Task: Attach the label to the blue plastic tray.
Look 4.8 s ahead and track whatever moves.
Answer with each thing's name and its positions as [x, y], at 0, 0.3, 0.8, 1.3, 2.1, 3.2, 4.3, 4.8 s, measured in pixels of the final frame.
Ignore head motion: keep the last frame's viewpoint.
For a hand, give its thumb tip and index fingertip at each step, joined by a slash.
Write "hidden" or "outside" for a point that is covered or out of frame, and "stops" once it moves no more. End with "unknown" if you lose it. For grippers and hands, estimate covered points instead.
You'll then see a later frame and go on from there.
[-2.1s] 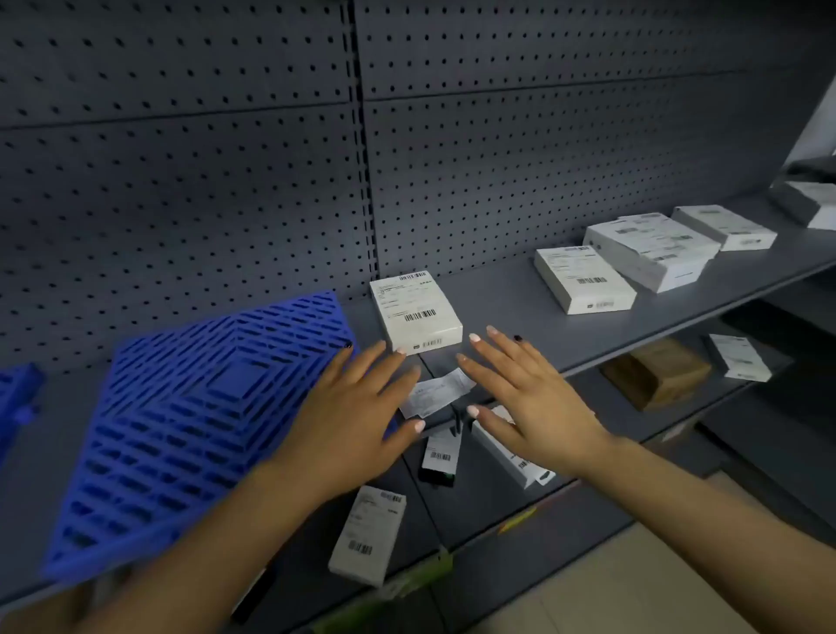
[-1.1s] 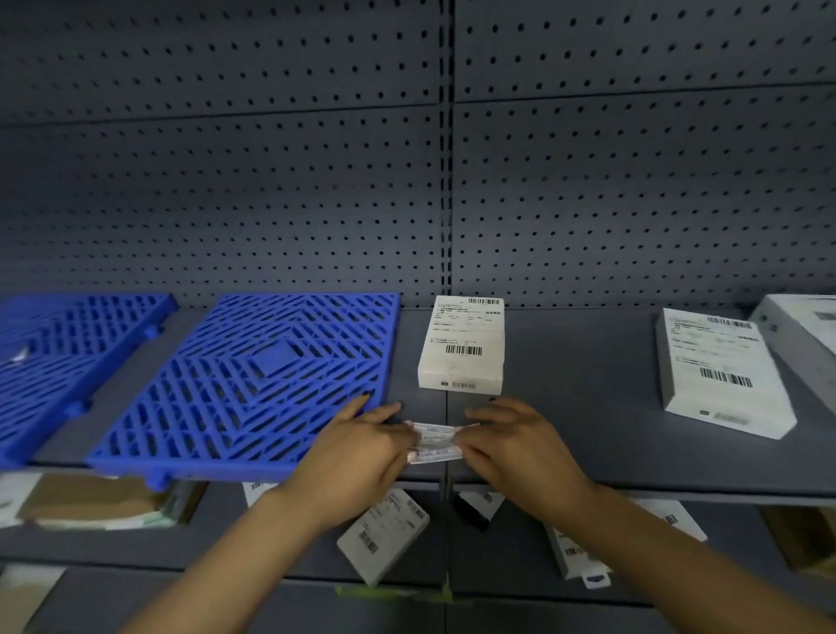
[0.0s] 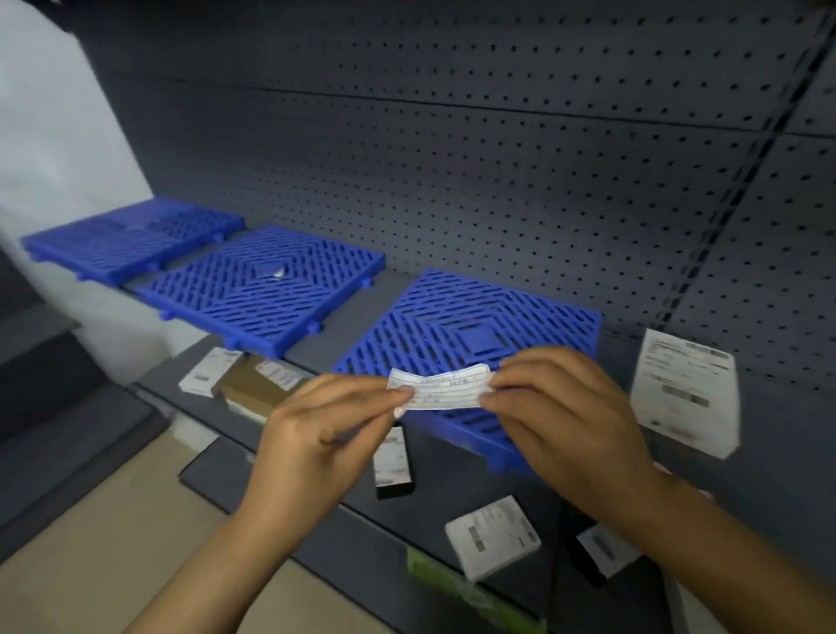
white paper label: [441, 388] [175, 368] outside [35, 265] [65, 244] [74, 251] [43, 247] [43, 247]
left hand: [397, 404]/[408, 381] [133, 413]/[120, 364] outside outside/[3, 261] [33, 244]/[49, 241] [48, 250]/[66, 245] [44, 336]/[90, 303] [143, 499]/[213, 461]
right hand: [486, 393]/[486, 392] [237, 363]/[229, 362] [22, 338]/[12, 343] [69, 258]/[70, 263] [75, 249]/[78, 249] [68, 259]/[80, 256] [39, 369]/[80, 365] outside/[143, 614]

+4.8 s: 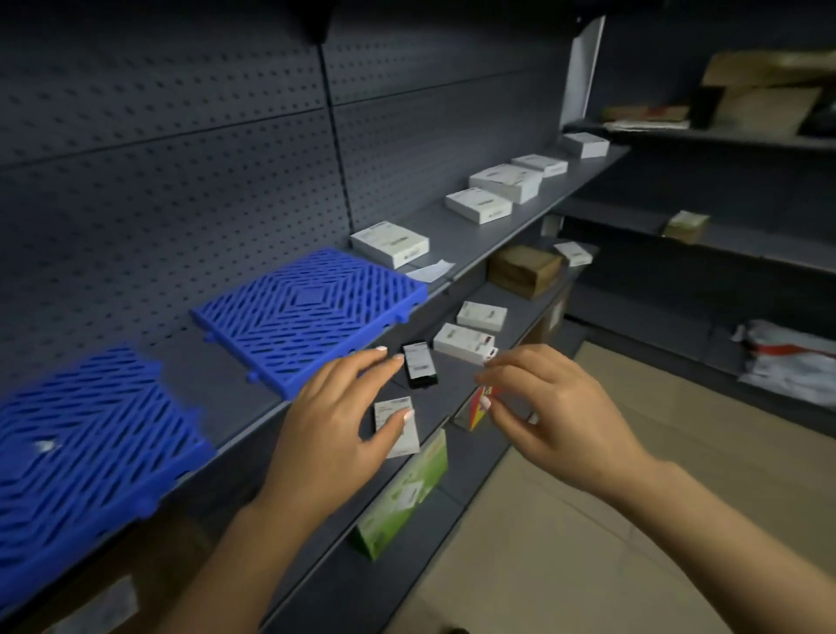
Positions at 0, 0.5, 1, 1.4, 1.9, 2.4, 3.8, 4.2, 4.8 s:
white paper label: [431, 271] [431, 271] [431, 271] [433, 269] [428, 275] [434, 268] [262, 517] [105, 532] [21, 533]
left hand: [405, 410]/[399, 357] [454, 288]/[450, 266] [443, 263]/[434, 254] [431, 277]/[425, 274] [429, 287]/[424, 283] [430, 273]/[427, 274] [240, 593]/[232, 566] [70, 602]/[63, 582] outside
right hand: [488, 396]/[479, 381] [506, 295]/[501, 292] [486, 253]/[479, 255] [454, 256]/[447, 255] [449, 265]/[444, 271] [447, 257]/[444, 261] [298, 470]/[299, 472] [166, 485]/[168, 487] [98, 504]/[92, 504]

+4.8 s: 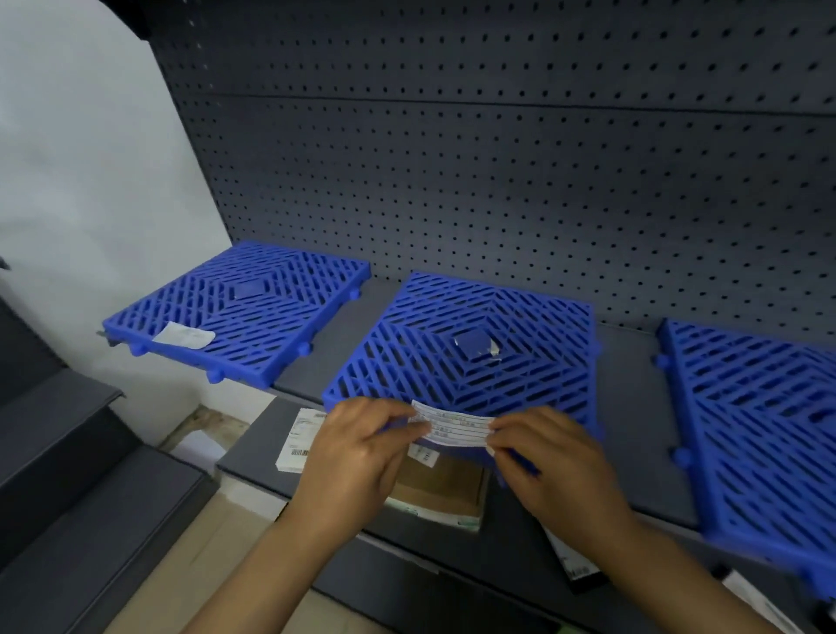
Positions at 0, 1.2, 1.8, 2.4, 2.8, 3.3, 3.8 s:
left hand: [413, 431]/[425, 418] [411, 418]/[426, 399] [666, 564]/[689, 523] unknown
right hand: [493, 448]/[490, 443] [493, 445]/[502, 433] outside/[802, 613] unknown

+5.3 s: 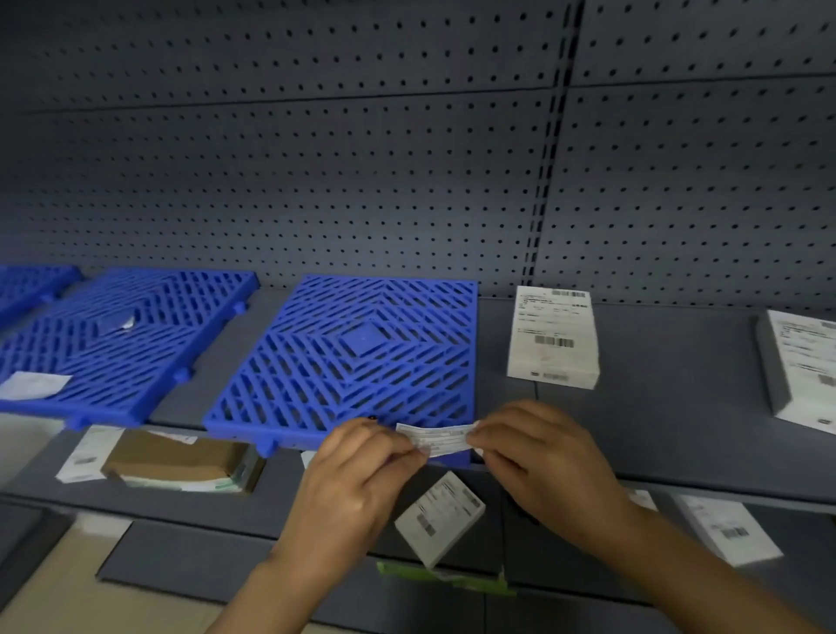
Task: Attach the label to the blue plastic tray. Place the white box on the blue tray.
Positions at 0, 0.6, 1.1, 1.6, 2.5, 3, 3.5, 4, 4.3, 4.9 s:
white paper label: [436, 439] [339, 419] stops
flat white box with barcode label: [554, 336] [554, 336] [554, 336] [554, 336] [554, 336] [554, 336] [590, 324] [606, 354] [595, 360] [353, 320]
flat white box with barcode label: [802, 370] [802, 370] [802, 370] [802, 370] [802, 370] [802, 370] [835, 372] [822, 379] [795, 379] [546, 338]
left hand: [414, 453]/[422, 445] [297, 439]/[316, 426] [304, 436]/[317, 415] [374, 429]/[386, 393] [730, 469]/[692, 395] [635, 377]/[590, 313] [647, 374]/[623, 314] [658, 412]/[634, 355] [655, 433]/[622, 360] [390, 373]/[380, 317]
right hand: [484, 441]/[473, 437] [361, 433]/[360, 426] [355, 443]/[363, 420] [452, 451]/[459, 414] outside [819, 463]/[796, 417] [798, 406]/[801, 368] [777, 408]/[805, 359] [794, 438]/[800, 378] [519, 404]/[531, 337]

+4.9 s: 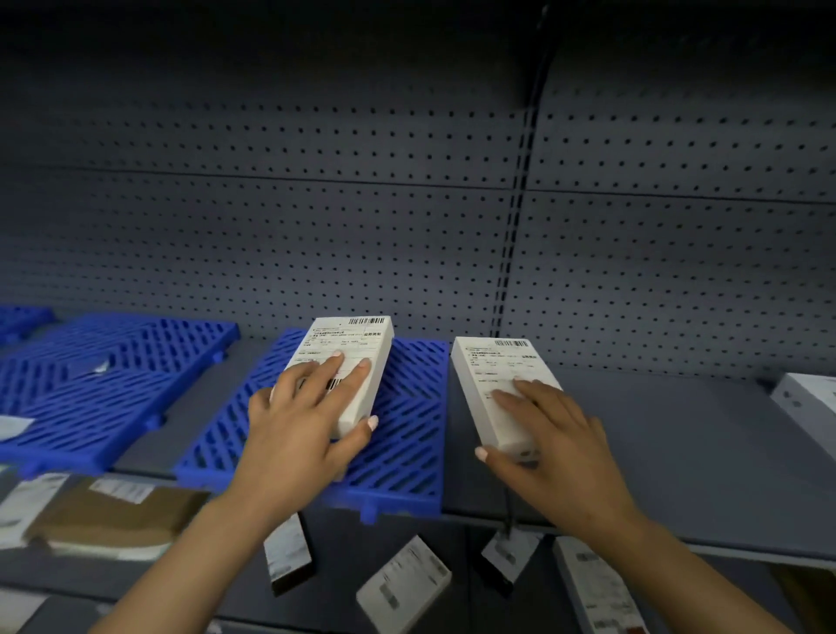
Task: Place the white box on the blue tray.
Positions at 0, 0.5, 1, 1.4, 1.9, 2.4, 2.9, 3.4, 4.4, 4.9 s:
flat white box with barcode label: [338, 370] [300, 371] [308, 373] [292, 365] stops
flat white box with barcode label: [508, 393] [404, 386] [393, 386] [419, 391] stops
left hand: [370, 420]/[362, 369] [290, 402]/[303, 363] [285, 416]/[307, 363] [402, 421]/[417, 370] outside outside outside outside outside outside
right hand: [484, 450]/[495, 391] [350, 425]/[384, 380] [341, 428]/[378, 382] [447, 459]/[466, 419] outside outside outside outside outside outside

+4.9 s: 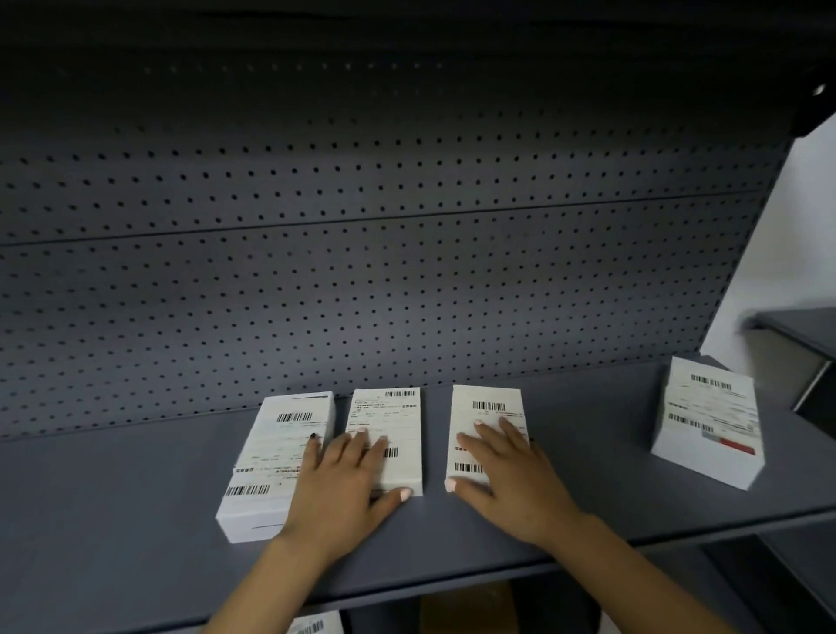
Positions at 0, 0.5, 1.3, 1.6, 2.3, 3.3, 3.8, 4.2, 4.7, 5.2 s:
flat white box with barcode label: [387, 438] [388, 438] [312, 470] outside outside outside outside outside outside hidden
flat white box with barcode label: [487, 433] [495, 437] [445, 461] [151, 583] outside outside outside outside outside hidden
left hand: [406, 489]/[375, 464] [440, 470]/[397, 421] [341, 578]/[311, 477] outside unknown
right hand: [451, 478]/[458, 430] [447, 482]/[458, 431] [395, 575]/[407, 476] outside/[58, 618] outside outside outside outside outside outside

